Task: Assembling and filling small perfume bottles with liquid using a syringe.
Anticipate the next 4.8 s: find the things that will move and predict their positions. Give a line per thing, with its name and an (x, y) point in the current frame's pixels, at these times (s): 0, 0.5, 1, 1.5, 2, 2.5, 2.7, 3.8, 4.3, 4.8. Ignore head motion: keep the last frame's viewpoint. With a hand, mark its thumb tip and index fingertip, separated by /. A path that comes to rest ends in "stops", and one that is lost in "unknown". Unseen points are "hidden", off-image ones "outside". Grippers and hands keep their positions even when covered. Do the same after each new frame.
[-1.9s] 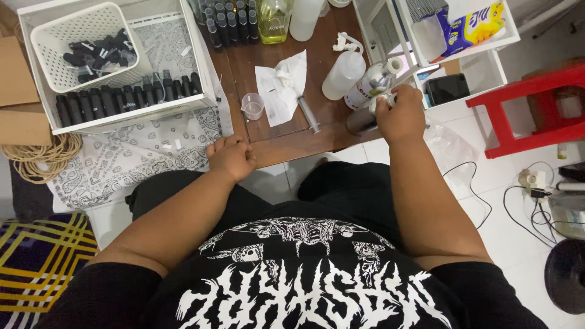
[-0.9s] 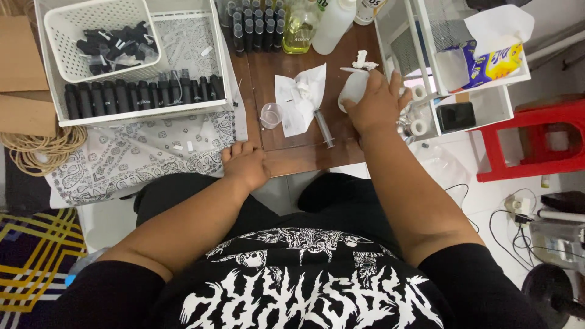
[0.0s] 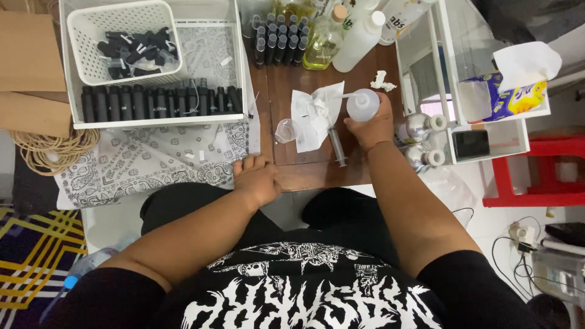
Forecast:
white squeeze wash bottle: (362, 107) (338, 117) (346, 119) (367, 113) (395, 102) (369, 108) (371, 116) (376, 123) stops
small black perfume bottle: (233, 100) (233, 100) (233, 100) (233, 100) (233, 100) (233, 100) (233, 100) (233, 100) (233, 100) (232, 87)
left hand: (278, 181)/(274, 172) (277, 182)/(274, 174) (278, 179)/(275, 173) (279, 180)/(276, 173) (275, 180)/(277, 176) (276, 179)/(276, 173) (278, 179)/(276, 173) (257, 161)/(255, 158) (232, 101)/(226, 104) (238, 93)/(225, 89)
right hand: (346, 122)/(371, 96) (347, 128)/(351, 109) (365, 125)/(354, 104) (378, 124)/(378, 94) (406, 120)/(413, 79) (376, 125)/(385, 100) (356, 128)/(381, 106) (328, 182)/(353, 150) (308, 170)/(323, 140) (284, 153)/(293, 123)

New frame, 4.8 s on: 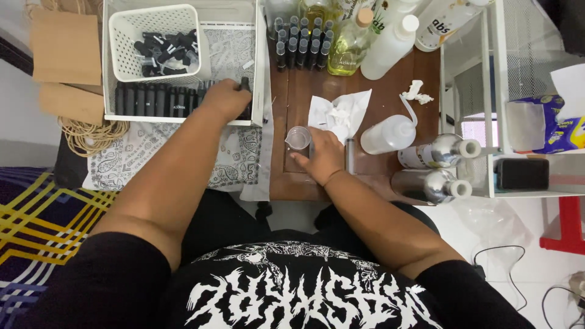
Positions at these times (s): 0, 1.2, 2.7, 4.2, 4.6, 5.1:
small clear measuring cup: (298, 140) (417, 192) (346, 275) (315, 305) (314, 291) (309, 284)
small black perfume bottle: (245, 89) (247, 241) (295, 276) (291, 261) (290, 252) (288, 250)
left hand: (249, 95)/(240, 89) (247, 249)/(269, 239) (293, 279)/(320, 258) (285, 275)/(312, 243) (285, 267)/(309, 238) (284, 263)/(306, 238)
right hand: (295, 159)/(308, 129) (410, 195)/(448, 146) (345, 271)/(372, 222) (332, 284)/(317, 260) (330, 273)/(311, 251) (326, 272)/(307, 247)

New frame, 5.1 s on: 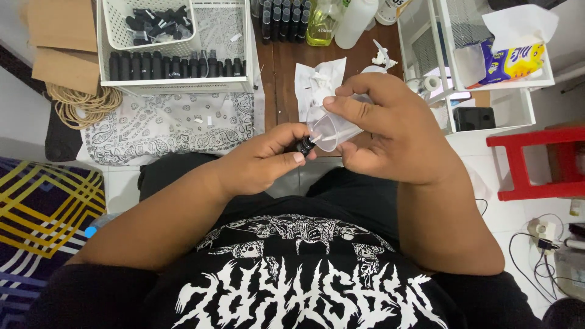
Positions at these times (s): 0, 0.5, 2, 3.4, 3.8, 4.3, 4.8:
small clear measuring cup: (335, 128) (326, 124) (284, 104) (286, 91) stops
small black perfume bottle: (304, 145) (301, 140) (268, 121) stops
left hand: (301, 159)/(316, 139) (299, 152)/(313, 136) (283, 129)/(289, 121) (275, 135)/(274, 121) (250, 123)/(257, 110) (203, 80)/(194, 83) (194, 74)/(190, 81)
right hand: (342, 139)/(328, 104) (338, 133)/(320, 100) (280, 125)/(272, 101) (293, 118)/(304, 80) (290, 151)/(305, 119) (299, 165)/(306, 120) (300, 162)/(305, 120)

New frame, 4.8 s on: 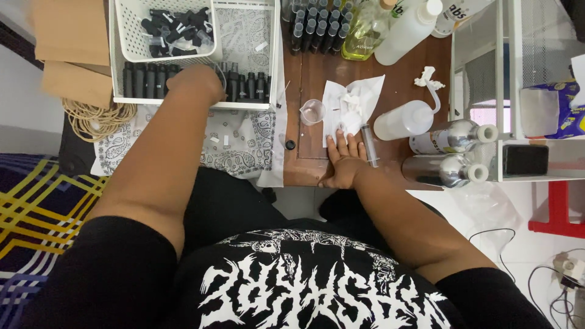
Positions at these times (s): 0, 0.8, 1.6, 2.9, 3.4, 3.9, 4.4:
black spray pump head: hidden hidden hidden (344, 245) (314, 228) (276, 213) (287, 221)
thin clear dip tube: (222, 74) hidden hidden (355, 203) (355, 225) (296, 231) (300, 229)
left hand: (213, 85)/(209, 91) (161, 19)/(153, 16) (161, 7)/(163, 21) (347, 229)/(340, 231) (323, 207)/(319, 206) (278, 214)/(289, 205) (290, 221)/(296, 214)
right hand: (319, 187)/(329, 139) (319, 184)/(329, 136) (321, 183)/(328, 138) (357, 188)/(347, 181) (360, 222)/(356, 215) (301, 225)/(296, 221) (307, 224)/(307, 222)

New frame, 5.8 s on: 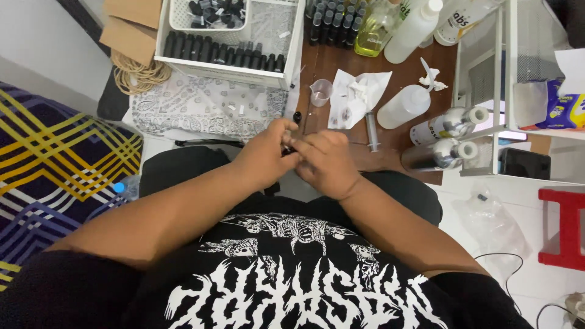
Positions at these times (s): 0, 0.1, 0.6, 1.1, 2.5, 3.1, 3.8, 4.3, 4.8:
small black perfume bottle: (297, 118) (297, 118) (297, 120) (296, 121) (326, 149) (327, 158) (318, 161) (316, 159) (322, 159)
black spray pump head: (288, 151) (295, 148) (344, 128) (349, 131) (349, 160) (343, 158) (336, 160) stops
thin clear dip tube: hidden hidden (331, 108) (329, 109) (338, 153) hidden hidden hidden hidden
left hand: (298, 155)/(292, 129) (305, 153)/(299, 128) (297, 129)/(290, 105) (299, 126)/(295, 117) (326, 159)/(333, 142) (333, 164)/(341, 154) (324, 165)/(331, 159) (324, 166)/(329, 155) (333, 165)/(333, 152)
right hand: (293, 157)/(290, 141) (300, 156)/(298, 143) (338, 129)/(337, 115) (343, 132)/(343, 120) (341, 163)/(342, 151) (338, 159)/(334, 149) (330, 159)/(339, 157) (330, 162)/(329, 155) (339, 150)/(346, 165)

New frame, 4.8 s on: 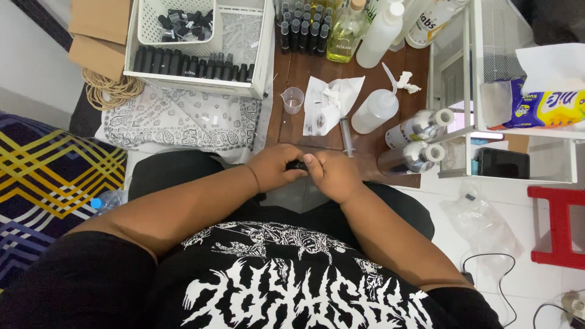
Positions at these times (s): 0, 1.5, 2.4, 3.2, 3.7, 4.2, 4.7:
black spray pump head: (304, 166) (313, 164) (311, 167) (309, 164) (310, 159) (314, 160) (315, 160)
left hand: (305, 171)/(305, 158) (306, 170)/(307, 163) (301, 176)/(301, 171) (301, 174)/(302, 163) (301, 172)/(300, 163) (307, 171)/(304, 164) (308, 171)/(305, 168)
right hand: (307, 156)/(318, 171) (305, 165)/(312, 161) (303, 172)/(307, 165) (314, 158)/(322, 165) (315, 159)/(314, 156) (322, 156)/(318, 152) (320, 157)/(318, 160)

